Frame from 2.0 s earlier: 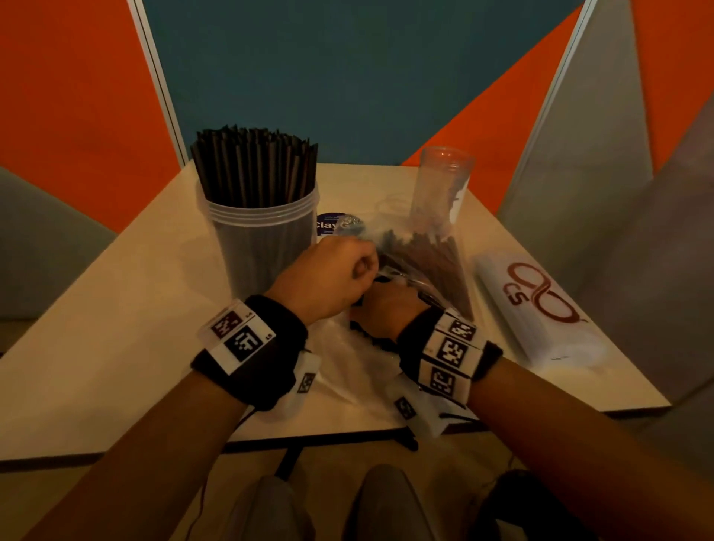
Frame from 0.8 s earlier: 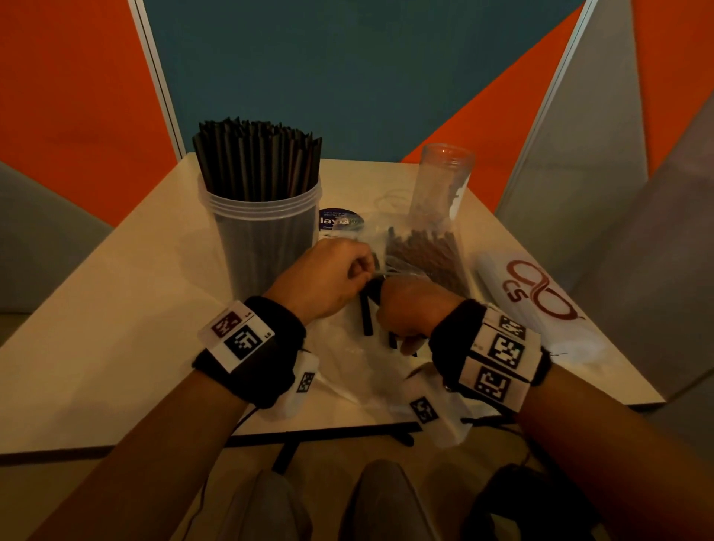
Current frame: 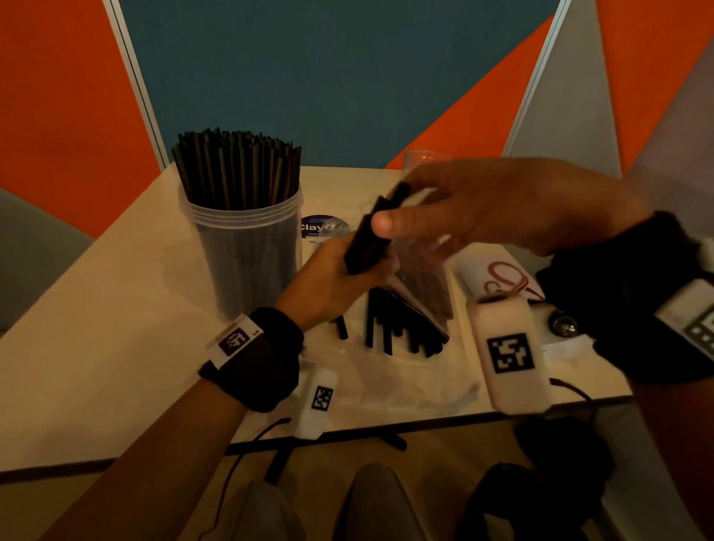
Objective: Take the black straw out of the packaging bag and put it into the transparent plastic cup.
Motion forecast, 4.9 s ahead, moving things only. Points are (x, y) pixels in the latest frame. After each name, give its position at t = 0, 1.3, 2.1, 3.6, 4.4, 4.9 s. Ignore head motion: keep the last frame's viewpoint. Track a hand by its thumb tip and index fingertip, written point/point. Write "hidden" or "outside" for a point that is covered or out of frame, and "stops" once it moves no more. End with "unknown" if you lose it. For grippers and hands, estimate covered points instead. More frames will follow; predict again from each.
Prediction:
clear plastic straw packaging bag: (404, 318) (404, 318) (404, 318) (404, 318) (407, 280) (400, 278)
bunch of black straws: (366, 240) (352, 253) (294, 106) hidden hidden hidden
left hand: (398, 256)/(397, 255) (382, 281)/(380, 238) (259, 215)/(246, 213) (256, 220)/(245, 186) (373, 276)/(383, 276) (373, 275)/(378, 273)
right hand: (366, 229)/(374, 219) (321, 217)/(324, 237) (276, 36)/(277, 58) (302, 147)/(288, 144) (354, 294)/(361, 279) unknown

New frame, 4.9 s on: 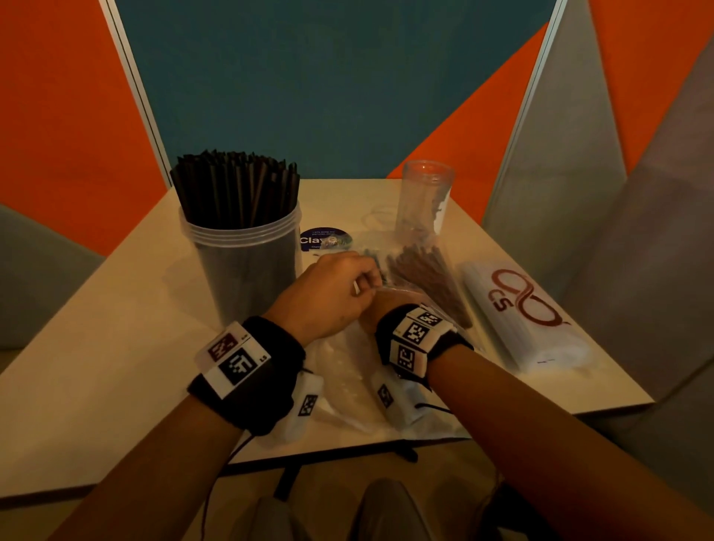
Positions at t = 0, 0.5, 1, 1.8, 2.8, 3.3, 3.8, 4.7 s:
clear plastic straw packaging bag: (402, 292) (400, 298) (391, 293) (394, 329) stops
bunch of black straws: hidden hidden (385, 344) (389, 316) (360, 261) (364, 267) (354, 277) (354, 256)
left hand: (376, 288)/(381, 287) (370, 289)/(374, 288) (379, 371)/(402, 299) (381, 316)/(395, 309) (396, 274)/(394, 267) (403, 295)/(394, 279) (386, 283)/(390, 288) (390, 274)/(387, 249)

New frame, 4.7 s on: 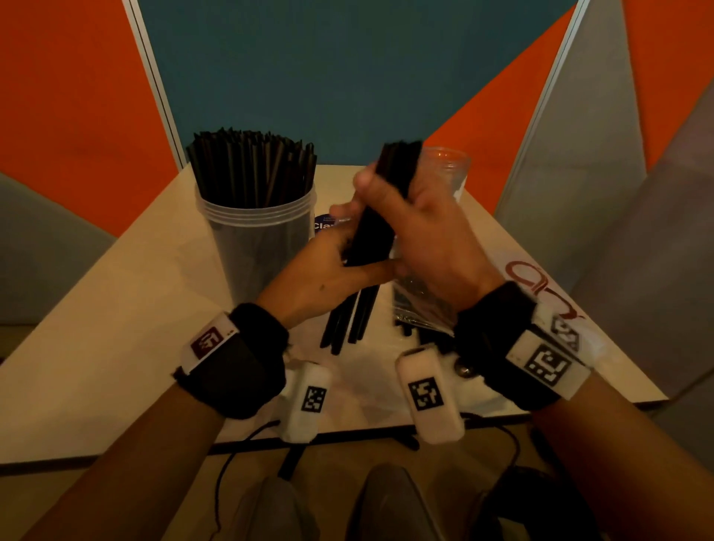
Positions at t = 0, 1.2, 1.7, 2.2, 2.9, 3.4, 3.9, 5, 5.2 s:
clear plastic straw packaging bag: (402, 318) (402, 318) (402, 318) (402, 318) (422, 297) (423, 296) (423, 298) (416, 327) (416, 327)
bunch of black straws: (370, 240) (267, 162) hidden hidden hidden hidden hidden hidden hidden
bunch of black straws: hidden hidden hidden hidden hidden hidden hidden (386, 246) (388, 220)
left hand: (406, 260)/(402, 235) (255, 201)/(246, 207) (255, 201)/(245, 208) (257, 199)/(248, 198) (408, 280)/(405, 275) (410, 282)/(414, 280) (403, 281)/(406, 278) (415, 258)/(420, 246) (427, 225)/(419, 229)
right hand: (360, 177)/(360, 183) (251, 95)/(259, 89) (224, 129)/(223, 122) (247, 131)/(244, 96) (387, 323)/(393, 316) unknown

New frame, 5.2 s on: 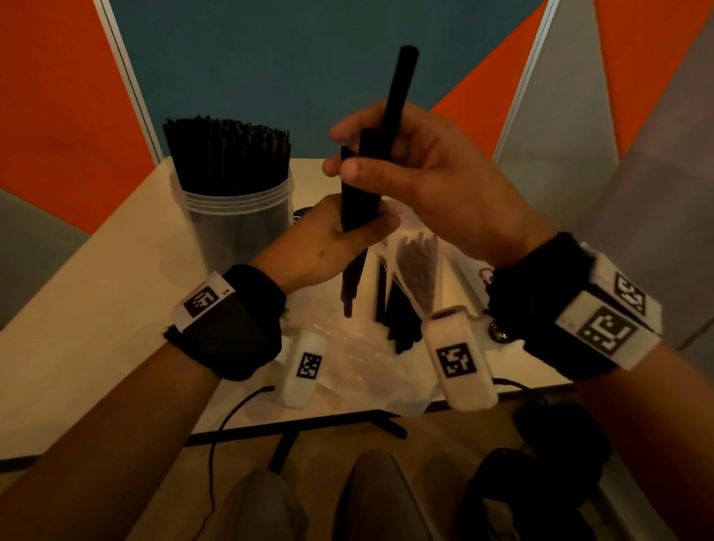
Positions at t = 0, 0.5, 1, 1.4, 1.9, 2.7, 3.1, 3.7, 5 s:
clear plastic straw packaging bag: (385, 312) (385, 312) (385, 312) (385, 312) (385, 312) (385, 312) (385, 312) (385, 312) (398, 288)
bunch of black straws: (360, 206) (357, 240) (358, 249) (327, 183) (276, 26) hidden hidden hidden hidden
left hand: (399, 211)/(393, 216) (396, 253)/(387, 246) (390, 252)/(397, 227) (363, 190)/(363, 166) (235, 168)/(221, 138) (230, 180)/(206, 194) (239, 179)/(221, 165) (398, 280)/(398, 277) (410, 273)/(412, 275)
right hand: (349, 169)/(343, 139) (349, 171)/(393, 56) (333, 219)/(348, 161) (291, 134)/(296, 94) outside (218, 145)/(222, 115) (248, 81)/(246, 66) (381, 286)/(358, 292) (393, 303)/(398, 290)

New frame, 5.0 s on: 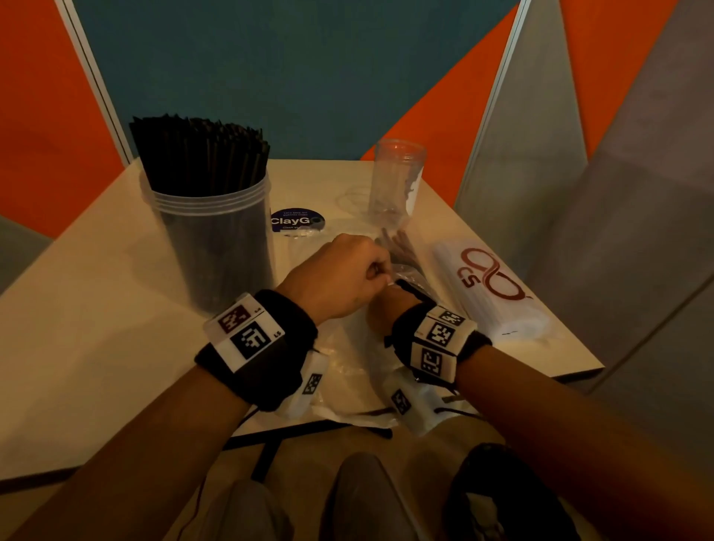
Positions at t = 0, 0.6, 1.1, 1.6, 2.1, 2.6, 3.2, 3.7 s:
clear plastic straw packaging bag: (379, 290) (369, 313) (362, 324) stops
bunch of black straws: hidden (383, 307) (341, 218) (332, 263) (338, 267) (334, 234) (241, 60) (209, 152)
left hand: (391, 274)/(393, 276) (389, 341)/(409, 270) (378, 218)/(374, 239) (368, 266)/(374, 228) (375, 289)/(368, 288) (352, 268)/(347, 258) (191, 194)/(180, 200) (192, 194)/(180, 198)
right hand: (375, 304)/(379, 291) (379, 316)/(390, 338) (400, 188)/(380, 171) (286, 202)/(296, 173) (315, 214)/(314, 203) (326, 176)/(326, 170) outside (179, 129)/(187, 114)

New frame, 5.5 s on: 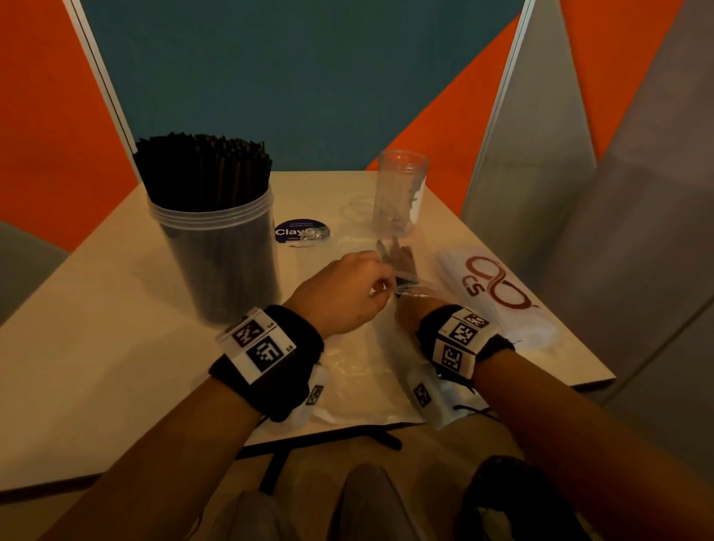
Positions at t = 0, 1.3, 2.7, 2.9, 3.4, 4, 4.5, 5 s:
clear plastic straw packaging bag: (379, 307) (368, 336) stops
bunch of black straws: hidden (369, 240) (354, 244) (348, 260) (339, 264) (259, 22) (220, 143) (215, 144)
single black straw: hidden hidden hidden hidden hidden (330, 333) (330, 333) (226, 429)
left hand: (391, 290)/(396, 286) (393, 260)/(395, 245) (392, 254)/(393, 222) (383, 261)/(379, 222) (373, 275)/(376, 253) (168, 185)/(173, 181) (229, 258)/(226, 249) (223, 442)/(238, 417)
right hand: (404, 310)/(405, 310) (397, 237)/(385, 208) (325, 191)/(361, 137) (312, 217)/(336, 178) (308, 233)/(311, 220) outside (174, 119)/(202, 93) (169, 132)/(197, 102)

